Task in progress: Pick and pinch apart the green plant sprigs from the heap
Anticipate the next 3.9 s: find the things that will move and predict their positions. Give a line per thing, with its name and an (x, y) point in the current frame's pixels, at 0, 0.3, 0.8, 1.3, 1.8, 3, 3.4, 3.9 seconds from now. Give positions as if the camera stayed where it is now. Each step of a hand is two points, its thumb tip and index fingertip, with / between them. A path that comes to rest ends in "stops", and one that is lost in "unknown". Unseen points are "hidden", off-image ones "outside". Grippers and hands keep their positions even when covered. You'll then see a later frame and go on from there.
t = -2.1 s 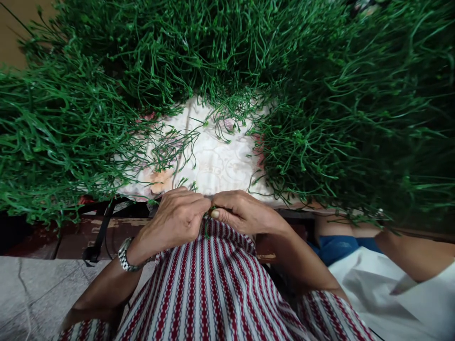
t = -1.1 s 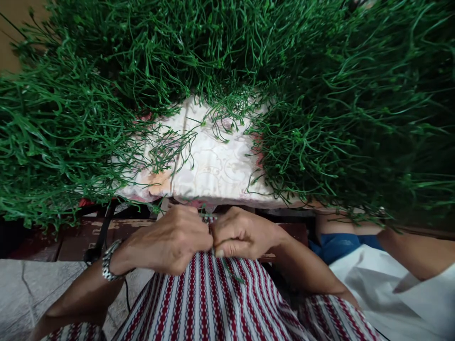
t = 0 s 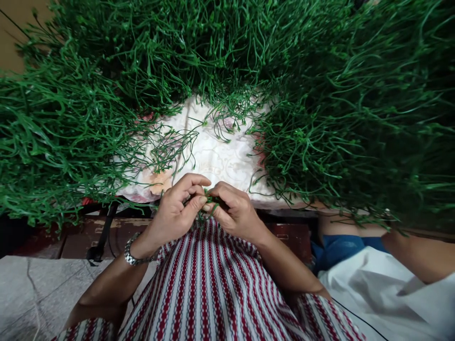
green plant sprig: (207, 198) (207, 206) (206, 206) (212, 245) (210, 209) (207, 188) (203, 193) (196, 177)
small bunch of green stem pieces: hidden hidden hidden hidden hidden (222, 189) (226, 194) (260, 193)
left hand: (204, 197)/(208, 185) (200, 206)/(204, 204) (201, 202)/(202, 208) (202, 232)/(193, 250) (207, 201)/(203, 206) (213, 176)/(211, 179) (211, 177)/(205, 180) (198, 158)/(189, 165)
right hand: (206, 205)/(207, 204) (209, 211)/(209, 209) (210, 207)/(211, 209) (214, 244)/(223, 248) (237, 197)/(243, 206) (205, 186)/(208, 186) (209, 194)/(209, 199) (243, 183)/(239, 192)

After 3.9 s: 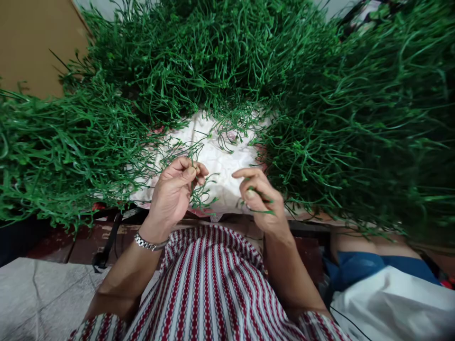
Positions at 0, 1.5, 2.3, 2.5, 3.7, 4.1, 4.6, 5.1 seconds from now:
green plant sprig: (199, 185) (205, 202) (213, 247) (214, 247) (211, 256) (208, 199) (209, 224) (191, 199)
small bunch of green stem pieces: (259, 201) (225, 206) hidden hidden (233, 251) (222, 207) (224, 230) (243, 221)
left hand: (202, 168)/(193, 173) (201, 199)/(209, 202) (196, 235)/(194, 248) (195, 237)/(197, 251) (194, 237)/(191, 251) (209, 199)/(205, 209) (198, 218)/(199, 231) (197, 189)/(197, 194)
right hand: (243, 192)/(239, 200) (211, 202)/(207, 197) (226, 241)/(222, 244) (226, 243)/(221, 245) (216, 255)/(229, 258) (210, 208)/(208, 203) (212, 222)/(215, 226) (228, 214)/(231, 224)

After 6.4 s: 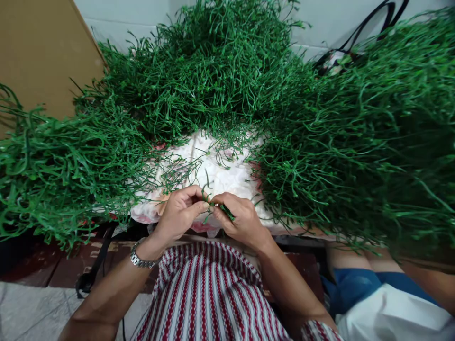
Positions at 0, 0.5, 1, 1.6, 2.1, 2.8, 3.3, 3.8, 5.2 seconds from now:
green plant sprig: (207, 197) (206, 207) (208, 212) (209, 257) (209, 203) (209, 209) (207, 219) (209, 214) (207, 212)
small bunch of green stem pieces: (226, 211) (223, 217) (224, 219) (229, 218) (234, 217) (230, 218) (226, 227) (227, 226) (229, 221)
left hand: (209, 204)/(206, 204) (203, 212)/(198, 219) (204, 216)/(203, 224) (190, 242)/(188, 255) (210, 209)/(212, 209) (211, 217)/(211, 218) (202, 226)/(200, 232) (205, 222)/(203, 228) (211, 209)/(209, 217)
right hand: (213, 207)/(210, 205) (211, 215)/(208, 214) (215, 219)/(211, 220) (225, 248)/(219, 258) (218, 215)/(214, 209) (216, 218)/(215, 225) (212, 230)/(210, 235) (214, 227)/(210, 231) (215, 223)/(209, 221)

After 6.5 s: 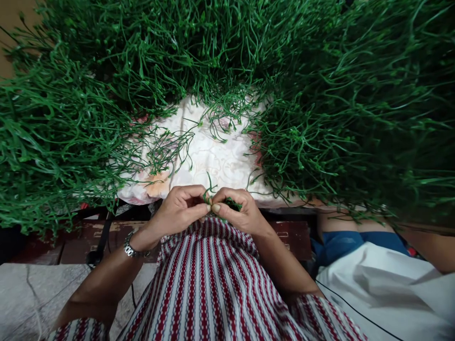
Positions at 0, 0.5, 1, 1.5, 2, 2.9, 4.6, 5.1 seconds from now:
green plant sprig: (208, 196) (207, 198) (204, 195) (197, 197) (189, 186) (192, 198) hidden hidden
small bunch of green stem pieces: (232, 204) (234, 201) (227, 205) (229, 201) (236, 198) (226, 207) (395, 208) hidden
left hand: (209, 206)/(206, 208) (215, 203)/(210, 204) (212, 197)/(204, 211) (202, 189)/(200, 203) (195, 173)/(195, 186) (196, 181)/(193, 195) unknown
right hand: (213, 205)/(215, 210) (215, 207)/(222, 211) (207, 217)/(215, 210) (209, 212)/(217, 211) (217, 199)/(217, 194) (207, 206)/(211, 213) (377, 188)/(343, 195) unknown

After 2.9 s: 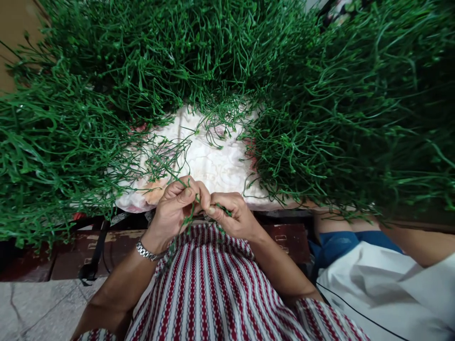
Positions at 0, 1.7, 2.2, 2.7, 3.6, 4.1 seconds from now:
green plant sprig: (165, 159) (165, 159) (165, 159) (165, 159) (191, 152) (212, 217)
small bunch of green stem pieces: (224, 211) (371, 207) hidden hidden hidden hidden
right hand: (205, 212)/(210, 218) (355, 189)/(329, 196) unknown

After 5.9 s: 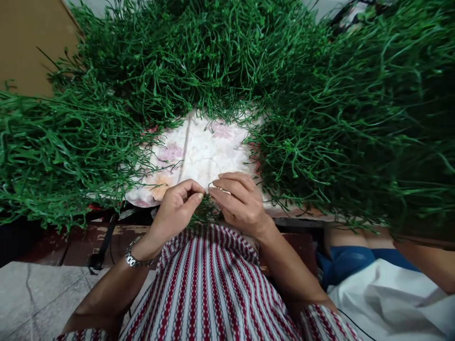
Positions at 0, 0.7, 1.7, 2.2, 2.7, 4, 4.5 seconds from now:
green plant sprig: (206, 207) (201, 213) (202, 215) (202, 215) (202, 218) stops
left hand: (202, 194)/(204, 198) (203, 196)/(204, 198) (201, 197)/(202, 198) (202, 193)/(198, 199) (200, 199)/(203, 203) (196, 200)/(199, 206) (201, 201)/(203, 208)
right hand: (217, 196)/(209, 193) (216, 189)/(208, 190) (206, 197)/(197, 186) (196, 212)/(195, 189) (205, 199)/(198, 194) (206, 200)/(202, 199) (209, 201)/(205, 201)

